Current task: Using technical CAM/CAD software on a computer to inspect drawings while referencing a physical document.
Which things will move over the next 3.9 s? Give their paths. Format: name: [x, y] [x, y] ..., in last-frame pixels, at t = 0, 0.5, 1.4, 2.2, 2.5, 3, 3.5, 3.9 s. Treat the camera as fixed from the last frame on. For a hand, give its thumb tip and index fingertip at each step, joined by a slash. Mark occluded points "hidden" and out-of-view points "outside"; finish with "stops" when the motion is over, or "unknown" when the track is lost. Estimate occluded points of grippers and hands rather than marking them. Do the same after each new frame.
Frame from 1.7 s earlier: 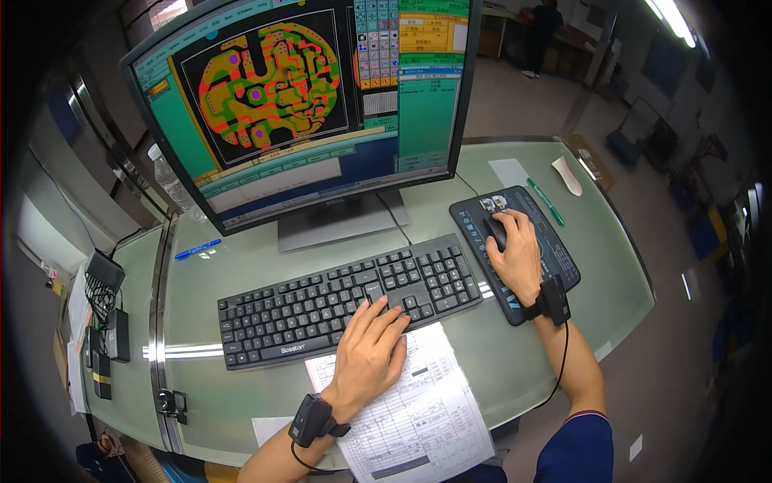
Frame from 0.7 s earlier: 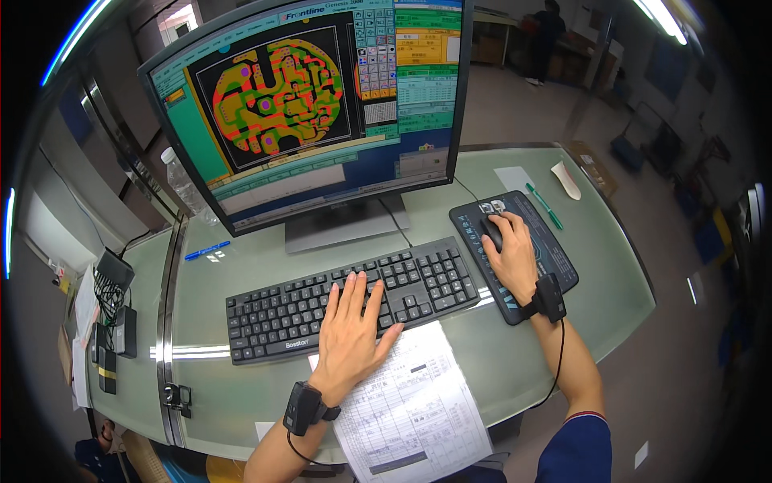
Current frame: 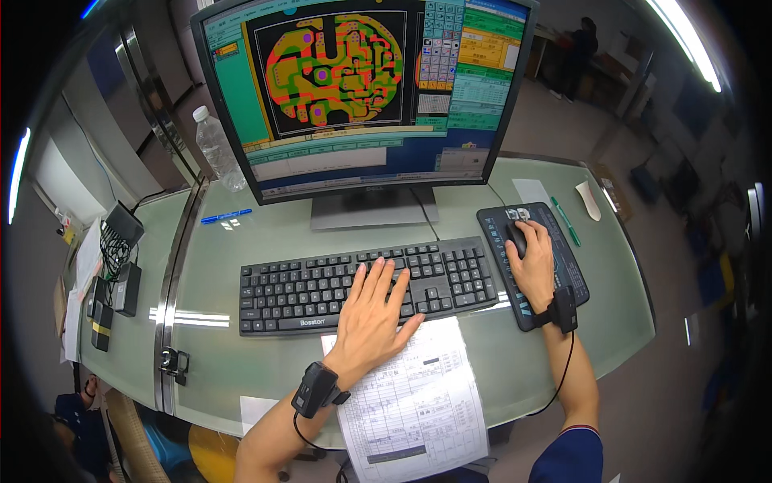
left hand: [419, 316]/[404, 270] [418, 317]/[405, 274] [406, 302]/[384, 263] [420, 324]/[414, 282] [422, 327]/[419, 288] unknown

